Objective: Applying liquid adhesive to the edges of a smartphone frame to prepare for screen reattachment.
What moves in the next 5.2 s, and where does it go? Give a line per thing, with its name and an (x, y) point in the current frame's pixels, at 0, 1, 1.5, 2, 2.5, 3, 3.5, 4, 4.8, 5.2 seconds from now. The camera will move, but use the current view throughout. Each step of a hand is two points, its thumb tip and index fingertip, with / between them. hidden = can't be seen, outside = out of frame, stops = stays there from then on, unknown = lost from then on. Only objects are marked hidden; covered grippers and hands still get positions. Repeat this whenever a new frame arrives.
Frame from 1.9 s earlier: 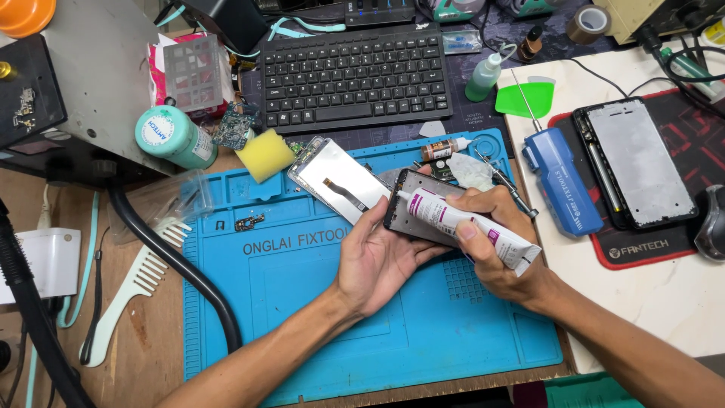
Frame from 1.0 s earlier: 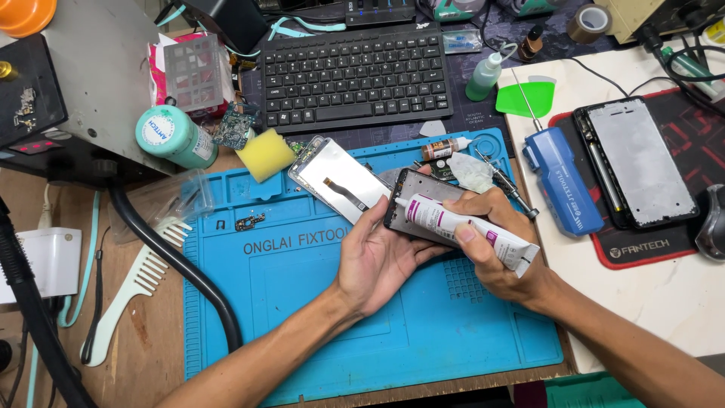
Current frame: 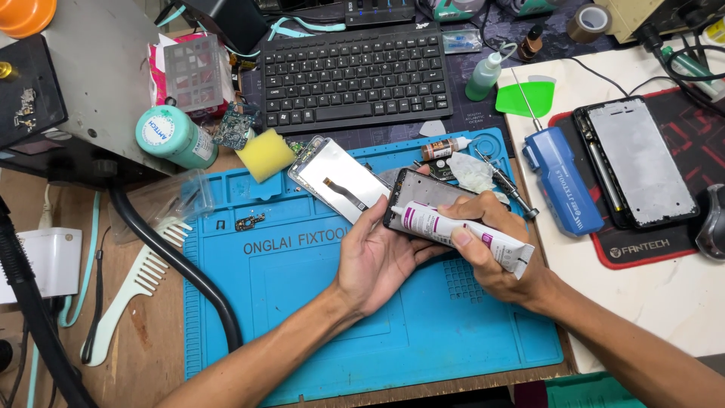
black and silver smartphone frame: (442, 213) (442, 213) (442, 213) (443, 213) (442, 212) (442, 213) (442, 213) (444, 216) (445, 212) (431, 196)
white and purple glue tube: (464, 235) (463, 238) (461, 241) (460, 241) (463, 242) (467, 238) (480, 226) (482, 216) (563, 125) (526, 137)
left hand: (377, 195)/(441, 198) (376, 197)/(440, 195) (378, 198)/(440, 196) (379, 199)/(440, 193) (378, 196)/(439, 190) (377, 199)/(439, 193) (377, 197)/(439, 191) (381, 199)/(441, 194) (361, 185)/(416, 161) (351, 183)/(398, 152)
right hand: (462, 226)/(450, 216) (459, 230)/(444, 221) (456, 230)/(442, 223) (455, 229)/(442, 226) (459, 231)/(446, 226) (466, 231)/(454, 223) (474, 219)/(462, 205) (477, 209)/(463, 193) (562, 118)/(553, 100) (493, 155)/(514, 119)

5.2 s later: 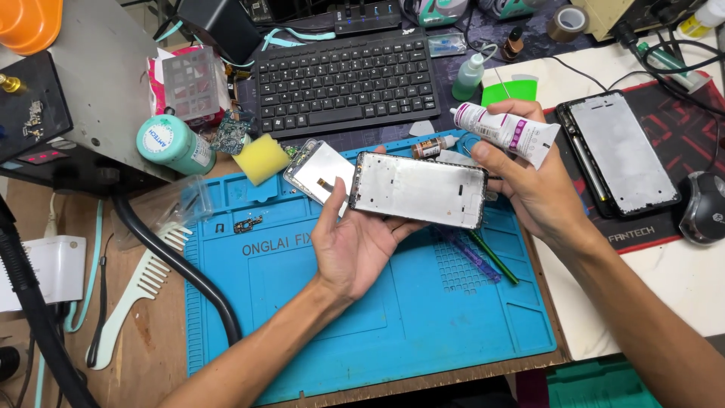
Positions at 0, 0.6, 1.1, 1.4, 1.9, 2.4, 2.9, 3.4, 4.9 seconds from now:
black and silver smartphone frame: (418, 190) (443, 207) (433, 232) (422, 232) (401, 240) (404, 239) (404, 241) (404, 243) (412, 233)
white and purple glue tube: (505, 130) (510, 127) (484, 149) (504, 136) (530, 151) (493, 221) (490, 217) (487, 218) (432, 280)
left hand: (340, 179)/(385, 149) (369, 185)/(411, 194) (409, 209)/(426, 194) (399, 198)/(423, 183) (384, 199)/(431, 193) (386, 197)/(421, 176) (387, 199)/(420, 177) (389, 202)/(418, 181) (398, 195)/(428, 212)
right hand: (475, 148)/(494, 114) (463, 166)/(499, 113) (445, 187)/(471, 134) (481, 148)/(498, 116) (536, 151)/(536, 134) (486, 221)/(480, 198) (483, 215)/(485, 197) (483, 217)/(481, 197) (426, 285)/(414, 263)

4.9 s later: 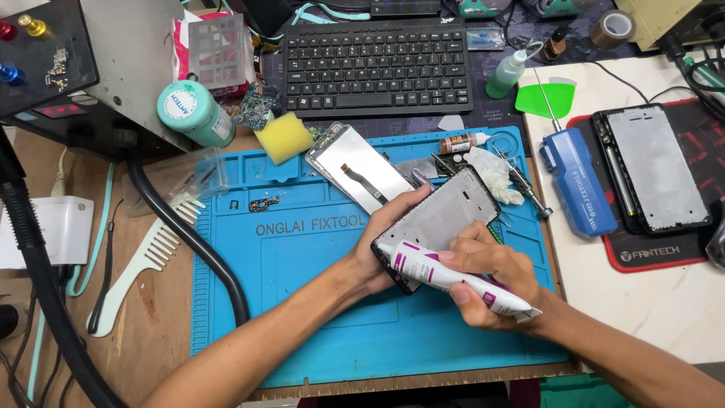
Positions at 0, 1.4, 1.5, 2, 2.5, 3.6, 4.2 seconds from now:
right hand: (451, 286)/(441, 261) (452, 282)/(440, 260) (451, 283)/(440, 261) (454, 279)/(442, 259) (455, 278)/(443, 258) (456, 272)/(446, 254) (456, 271)/(448, 254)

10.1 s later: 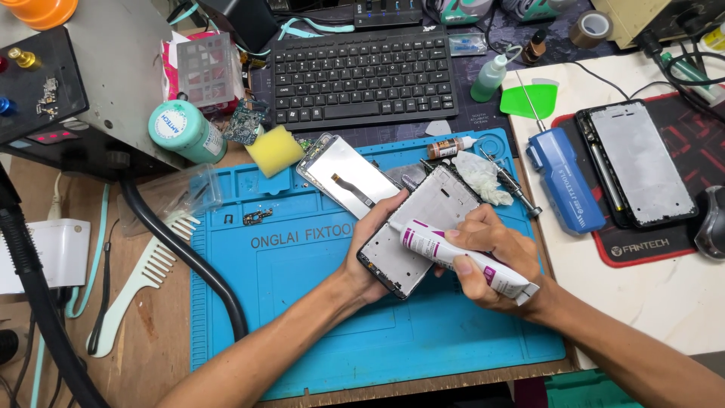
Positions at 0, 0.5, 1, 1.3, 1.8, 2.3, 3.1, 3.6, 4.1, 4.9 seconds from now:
right hand: (457, 260)/(449, 243) (457, 259)/(449, 243) (457, 259)/(449, 242) (453, 265)/(446, 245) (453, 265)/(445, 248) (455, 262)/(447, 244) (460, 258)/(452, 239) (463, 254)/(456, 237) (468, 249)/(462, 233) (469, 246)/(465, 231)

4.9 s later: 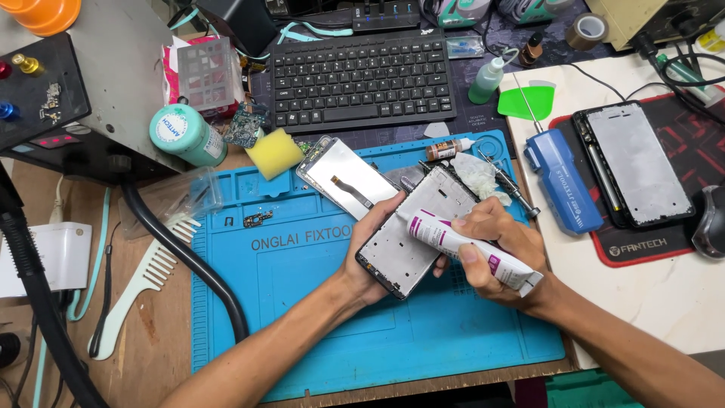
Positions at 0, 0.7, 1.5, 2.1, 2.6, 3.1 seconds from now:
white and purple glue tube: (470, 249) (473, 247) (512, 213) stops
left hand: (401, 188)/(451, 216) (401, 189)/(453, 214) (405, 184)/(456, 216) (404, 182)/(457, 221) (400, 182)/(461, 215) (401, 188)/(458, 201)
right hand: (467, 247)/(462, 231) (468, 243)/(465, 230) (512, 203)/(509, 191) (507, 199)/(507, 190) (510, 195)/(513, 190) (505, 200)/(508, 190)

